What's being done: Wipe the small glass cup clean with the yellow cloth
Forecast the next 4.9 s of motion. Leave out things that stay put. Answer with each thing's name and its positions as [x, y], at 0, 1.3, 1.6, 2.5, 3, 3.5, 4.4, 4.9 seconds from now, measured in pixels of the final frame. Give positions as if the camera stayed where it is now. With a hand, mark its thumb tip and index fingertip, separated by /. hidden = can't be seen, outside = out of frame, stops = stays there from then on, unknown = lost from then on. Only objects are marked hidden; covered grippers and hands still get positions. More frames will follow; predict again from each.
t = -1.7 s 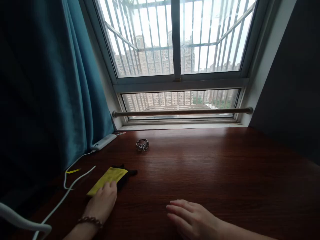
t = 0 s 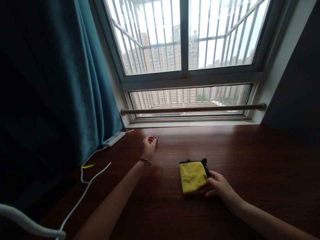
yellow cloth with black trim: [194, 177] [194, 175] [202, 164] [208, 176] [209, 177] [207, 187] [206, 189] [203, 187]
small glass cup: [153, 141] [160, 140] [183, 153] [205, 172] [202, 174] [203, 172] [202, 173] [198, 171]
left hand: [158, 141]/[156, 139] [159, 142]/[160, 143] [185, 158]/[180, 155] [210, 195]/[203, 161] [207, 199]/[202, 161] [207, 193]/[203, 158] [206, 189]/[200, 156] [199, 173]/[203, 168]
right hand: [204, 179]/[202, 177] [206, 179]/[199, 170] [214, 169]/[210, 154] [205, 172]/[205, 174] [203, 176]/[201, 170] [205, 170]/[201, 172] [206, 170]/[204, 176] [202, 174]/[200, 173]

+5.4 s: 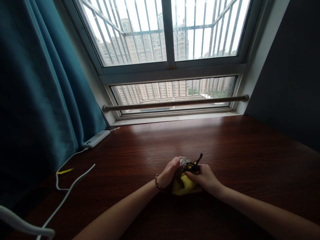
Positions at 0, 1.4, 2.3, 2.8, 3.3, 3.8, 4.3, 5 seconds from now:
yellow cloth with black trim: [187, 180] [191, 179] [188, 180] [190, 177] [188, 179] [189, 180] [189, 179] [198, 160]
small glass cup: hidden [185, 163] [182, 170] [185, 162] [183, 168] [183, 164] [183, 167] [181, 161]
right hand: [186, 171]/[187, 173] [190, 163]/[189, 165] [188, 169]/[187, 170] [191, 161]/[190, 170] [189, 167]/[189, 174] [188, 167]/[190, 171] [189, 166]/[194, 173] [197, 167]/[194, 159]

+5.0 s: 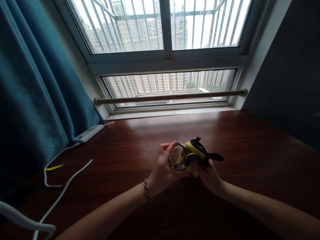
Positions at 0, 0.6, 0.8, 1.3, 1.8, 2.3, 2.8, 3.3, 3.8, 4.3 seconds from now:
yellow cloth with black trim: [195, 155] [193, 166] [193, 166] [192, 165] [193, 162] [194, 158] [195, 158] [193, 163] stops
small glass cup: [178, 157] [179, 163] [179, 161] [178, 161] [181, 158] [182, 155] [183, 158] stops
left hand: [187, 175]/[176, 143] [187, 178]/[187, 157] [187, 180]/[184, 151] [187, 181]/[181, 148] [185, 173]/[181, 145] [180, 168]/[181, 143] [185, 178]/[183, 147] [179, 167]/[185, 151] [187, 177]/[181, 146] [176, 165]/[185, 153]
right hand: [194, 163]/[191, 154] [188, 171]/[186, 162] [186, 175]/[183, 166] [186, 171]/[183, 163] [186, 169]/[184, 160] [188, 167]/[187, 158] [190, 160]/[189, 154] [186, 171]/[185, 163] stops

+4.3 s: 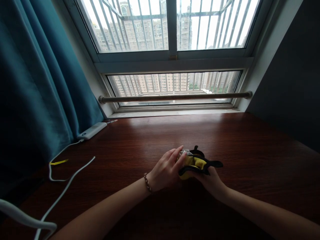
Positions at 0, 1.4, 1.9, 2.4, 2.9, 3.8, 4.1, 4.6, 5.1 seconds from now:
yellow cloth with black trim: [195, 164] [198, 167] [196, 169] [196, 166] [198, 156] [192, 158] [194, 158] [186, 155] [197, 149]
small glass cup: [186, 160] [186, 163] [186, 163] [184, 160] [181, 154] [175, 151] [181, 162] [181, 158] [181, 155]
left hand: [178, 165]/[188, 154] [183, 173]/[184, 149] [180, 168]/[190, 157] [189, 180]/[184, 150] [182, 171]/[176, 142] [183, 163]/[171, 141] [189, 177]/[183, 151] [186, 169]/[178, 148] [184, 172]/[177, 146]
right hand: [189, 170]/[187, 161] [188, 180]/[185, 164] [187, 183]/[188, 164] [190, 172]/[191, 163] [203, 146]/[197, 146] [193, 171]/[184, 160] [195, 168]/[189, 153] [193, 182]/[179, 170] [197, 153]/[196, 160]

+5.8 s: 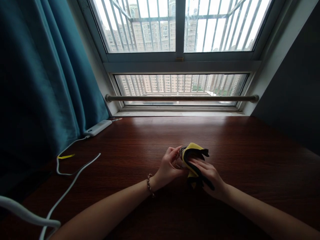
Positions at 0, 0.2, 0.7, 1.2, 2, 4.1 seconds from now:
yellow cloth with black trim: [194, 161] [195, 161] [201, 153] [201, 153] [196, 163] [221, 142]
small glass cup: [181, 157] [182, 164] [186, 156] [183, 157] [177, 153] [171, 148]
left hand: [189, 172]/[183, 148] [191, 178]/[188, 151] [187, 173]/[179, 145] [190, 172]/[180, 147] [186, 164]/[175, 148] [163, 142]/[177, 149]
right hand: [196, 176]/[187, 162] [196, 171]/[188, 160] [204, 153]/[198, 152] [201, 159]/[198, 160] [197, 173]/[191, 167] [243, 127]/[233, 127]

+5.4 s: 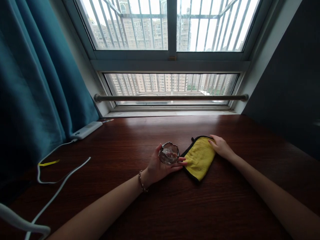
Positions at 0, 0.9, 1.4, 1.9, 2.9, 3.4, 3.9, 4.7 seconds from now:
yellow cloth with black trim: [199, 158] [193, 159] [191, 165] [193, 165] [296, 178] [290, 177] [296, 186] [296, 186]
small glass cup: [169, 153] [164, 149] [166, 150] [165, 150] [171, 152] [175, 154] [177, 156] [219, 141]
left hand: [162, 144]/[180, 155] [157, 143]/[172, 148] [159, 144]/[174, 150] [158, 143]/[174, 150] [165, 146]/[177, 150] [167, 148]/[178, 150] [170, 152]/[179, 151] [173, 155]/[180, 149]
right hand: [210, 141]/[209, 136] [200, 180]/[192, 176] [186, 175]/[184, 154] [193, 156]/[193, 148] [308, 176]/[305, 174] [299, 172]/[297, 170] [225, 159]/[221, 150] [221, 149]/[223, 149]

